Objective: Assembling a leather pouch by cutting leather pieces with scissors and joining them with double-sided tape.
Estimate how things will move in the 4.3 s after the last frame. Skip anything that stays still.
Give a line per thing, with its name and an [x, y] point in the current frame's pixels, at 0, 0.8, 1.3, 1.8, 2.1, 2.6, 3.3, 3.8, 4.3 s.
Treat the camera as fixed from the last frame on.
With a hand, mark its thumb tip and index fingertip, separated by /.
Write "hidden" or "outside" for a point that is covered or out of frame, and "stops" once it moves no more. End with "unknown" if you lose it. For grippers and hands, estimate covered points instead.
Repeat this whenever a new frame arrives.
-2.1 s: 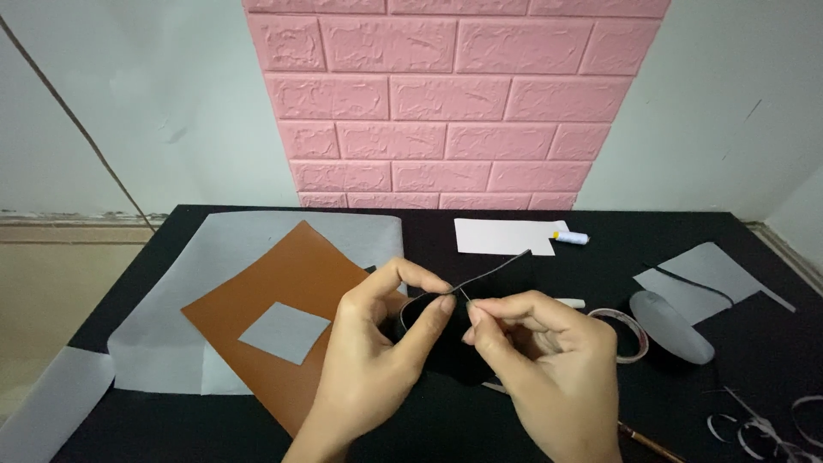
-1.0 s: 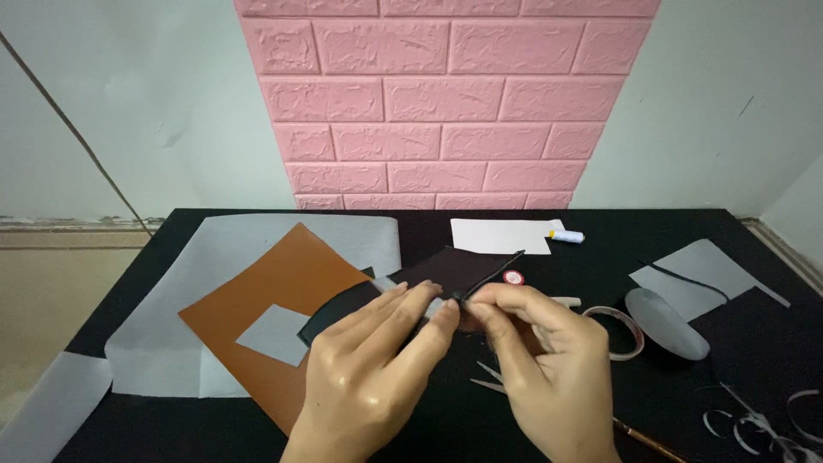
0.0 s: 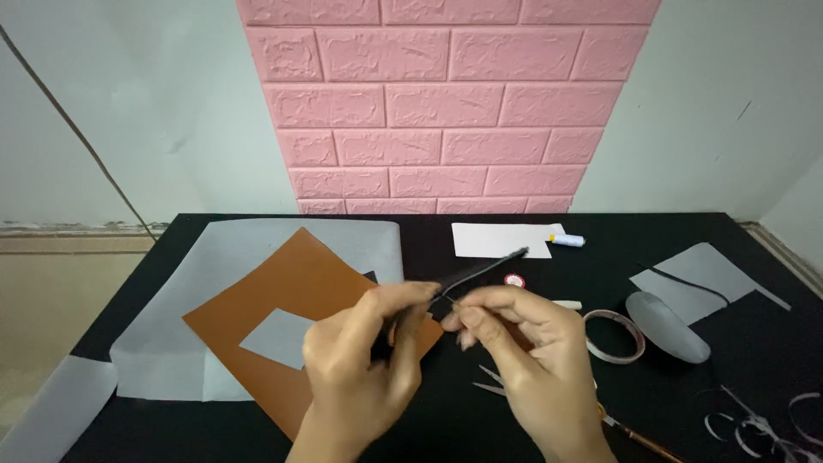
black leather pouch piece with gray strip: [437, 296] [434, 274] [437, 338] [458, 351] [427, 340] [409, 318] [417, 329] [452, 371] [466, 349]
left hand: [414, 297]/[427, 293] [417, 294]/[434, 299] [439, 301]/[456, 301] [443, 328]/[447, 331] [396, 296]/[389, 317] [370, 280]/[373, 290] [384, 282]/[387, 298] [426, 307]/[427, 312] [453, 306]/[431, 304]
right hand: [467, 311]/[451, 309] [464, 310]/[453, 296] [462, 292]/[452, 306] [532, 247]/[533, 261] [543, 244]/[532, 252] [550, 253]/[543, 257] [528, 259]/[526, 269] [545, 233]/[487, 271] [482, 320]/[464, 303]

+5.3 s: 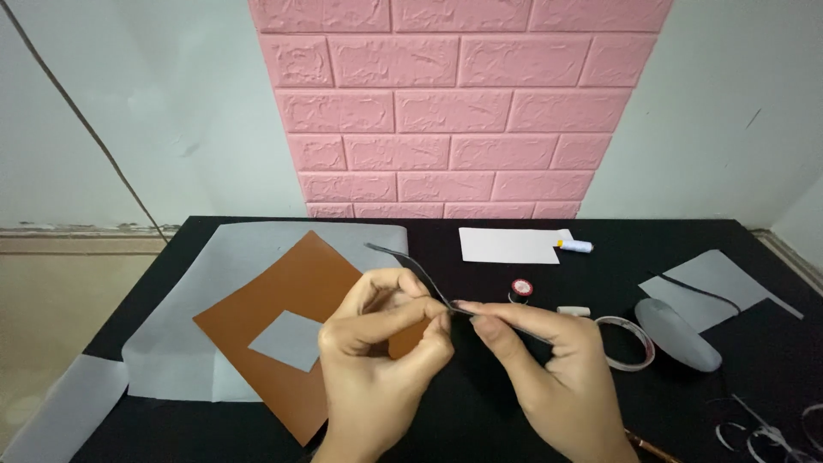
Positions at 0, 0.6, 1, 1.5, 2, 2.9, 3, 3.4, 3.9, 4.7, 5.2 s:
black leather pouch piece with gray strip: [465, 337] [475, 283] [456, 303] [461, 358] [470, 373] [475, 352] [475, 345] [479, 326] [465, 309] [482, 305] [482, 305]
sewing needle with black thread: hidden hidden hidden hidden [491, 309] [488, 305] [489, 302] [487, 305] [474, 305] [481, 318] [481, 318]
left hand: [442, 319]/[456, 322] [459, 296]/[475, 265] [424, 276]/[434, 248] [456, 303]/[459, 314] [474, 311]/[476, 314] [471, 322]/[471, 310] [463, 329]/[471, 307] [454, 344]/[473, 322] [444, 336]/[455, 312] [459, 335]/[466, 314] [456, 357]/[469, 315]
right hand: [477, 319]/[459, 307] [470, 304]/[478, 272] [505, 305]/[479, 271] [507, 320]/[508, 322] [505, 322]/[515, 337] [501, 315]/[504, 328] [499, 312]/[502, 323] [495, 308]/[493, 316] [490, 306]/[481, 300] [499, 323]/[490, 325] [493, 319]/[485, 310]

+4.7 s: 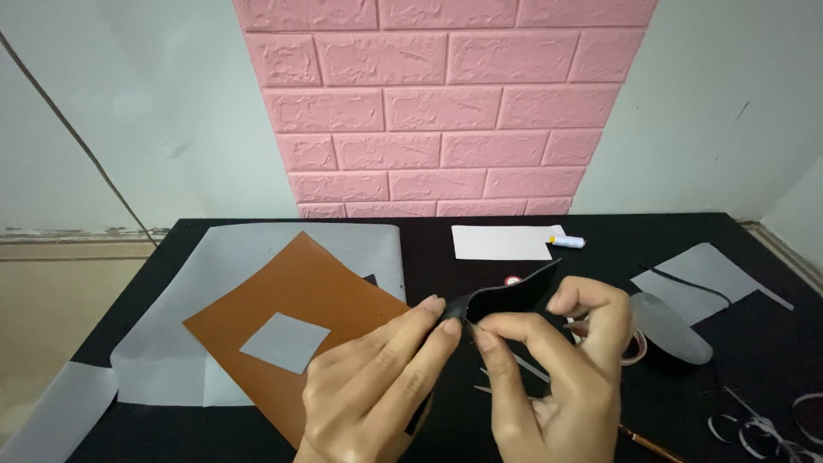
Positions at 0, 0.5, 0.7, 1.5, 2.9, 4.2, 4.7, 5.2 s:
black leather pouch piece with gray strip: [469, 311] [469, 311] [456, 309] [437, 339] [377, 351] [458, 319] [462, 327] [455, 304]
sewing needle with black thread: [469, 324] [470, 324] [455, 319] [435, 314] hidden hidden [487, 295] [442, 320]
left hand: [445, 344]/[452, 323] [441, 367]/[455, 323] [428, 340]/[438, 321] [422, 332]/[423, 318] [390, 292]/[388, 282] [440, 296]/[456, 313] [447, 305]/[447, 313] [439, 294]/[443, 297]
right hand: [487, 329]/[478, 331] [481, 325]/[474, 315] [470, 326]/[461, 314] [530, 279]/[503, 275] [587, 250]/[577, 260] [510, 293]/[477, 264] [499, 309]/[495, 300] [457, 326]/[452, 324]

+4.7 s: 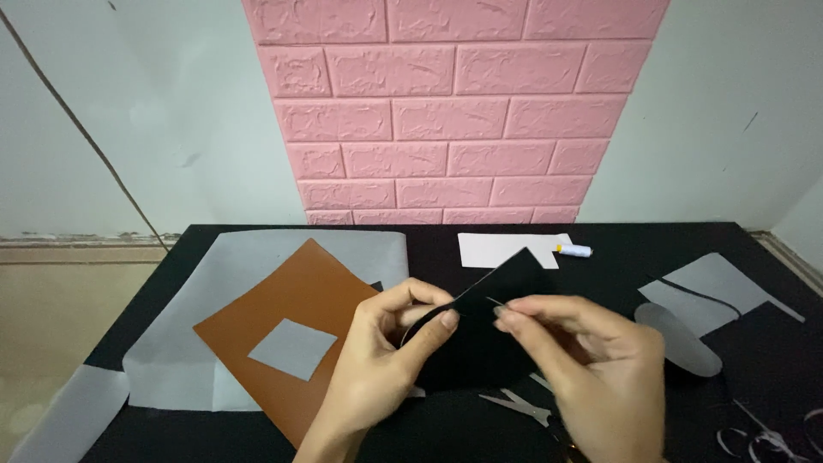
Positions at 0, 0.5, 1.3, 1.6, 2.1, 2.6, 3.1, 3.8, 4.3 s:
black leather pouch piece with gray strip: [469, 334] [463, 311] [462, 338] [460, 337] [468, 317] [440, 303] [412, 296] [417, 298] [450, 294]
sewing needle with black thread: [495, 302] [450, 327] [469, 307] [467, 307] [464, 309] [457, 314] [455, 318] [458, 320] [436, 304]
left hand: [455, 312]/[455, 320] [447, 301]/[451, 304] [451, 306]/[469, 309] [452, 310]/[469, 312] [446, 319]/[455, 306] [435, 307]/[428, 314] [444, 321]/[434, 332] [451, 334]/[447, 329] [412, 297]/[423, 309]
right hand: [507, 317]/[503, 308] [465, 333]/[460, 331] [484, 323]/[477, 323] [483, 325]/[477, 323] [486, 321]/[473, 320] [478, 319]/[466, 324] [478, 320]/[465, 326] [472, 320]/[460, 321] [444, 327]/[434, 328]

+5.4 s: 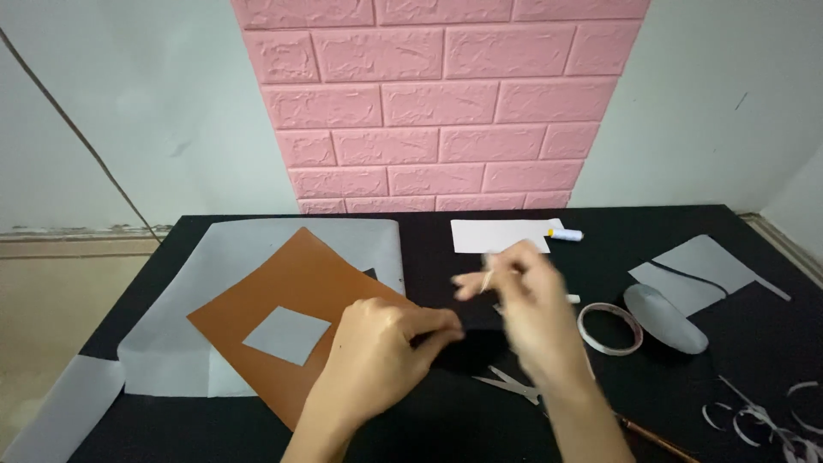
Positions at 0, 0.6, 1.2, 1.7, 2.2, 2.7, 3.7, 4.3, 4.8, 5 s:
black leather pouch piece with gray strip: [463, 354] [454, 381] [436, 366] [464, 375] [432, 369] [422, 431] outside [421, 373] [423, 335] [427, 333]
sewing needle with black thread: [487, 275] hidden hidden hidden hidden hidden hidden hidden hidden [503, 269]
left hand: [456, 330]/[458, 337] [435, 326]/[447, 323] [409, 312]/[414, 314] [429, 319]/[425, 324] [411, 310]/[413, 313] [406, 372]/[413, 359] [458, 445]/[467, 451] [430, 340]/[425, 253] [431, 288]/[432, 287] [417, 275]/[418, 287]
right hand: [492, 257]/[488, 277] [567, 227]/[564, 249] [562, 247]/[557, 252] [568, 247]/[565, 253] [568, 244]/[560, 253] [652, 288]/[643, 295] [578, 314]/[571, 300] [448, 361]/[512, 347] [505, 278]/[514, 260] [500, 282]/[504, 260]

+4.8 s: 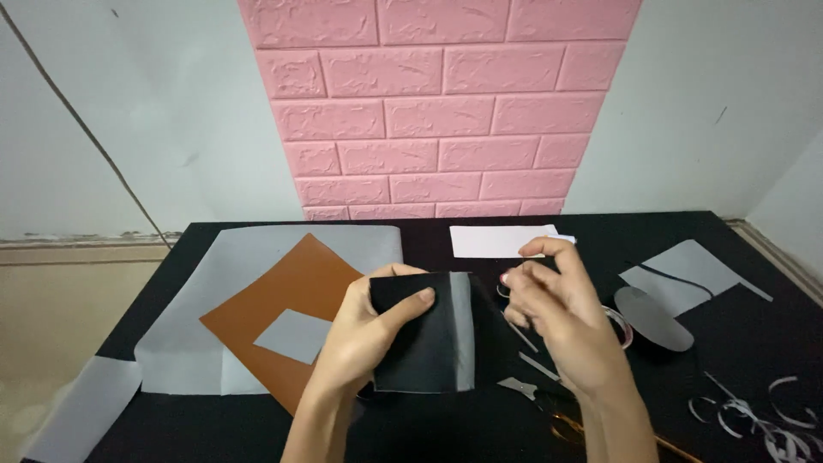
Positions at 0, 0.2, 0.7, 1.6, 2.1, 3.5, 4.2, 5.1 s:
black leather pouch piece with gray strip: [427, 334] [430, 332] [440, 326] [440, 329] [440, 331] [439, 332] [444, 324] [428, 328]
sewing needle with black thread: hidden [501, 272] [457, 281] [455, 282] [455, 285] [455, 280] [452, 269] hidden
left hand: [433, 290]/[435, 289] [420, 278]/[421, 289] [433, 281]/[444, 288] [436, 282]/[441, 296] [435, 282]/[442, 293] [436, 281]/[444, 295] [451, 286]/[457, 290] [428, 286]/[432, 290]
right hand: [503, 280]/[511, 263] [498, 284]/[502, 263] [469, 299]/[465, 289] [457, 302]/[459, 296] [461, 301]/[459, 303] [461, 294]/[459, 296] [457, 285]/[460, 274] [604, 233]/[582, 249]

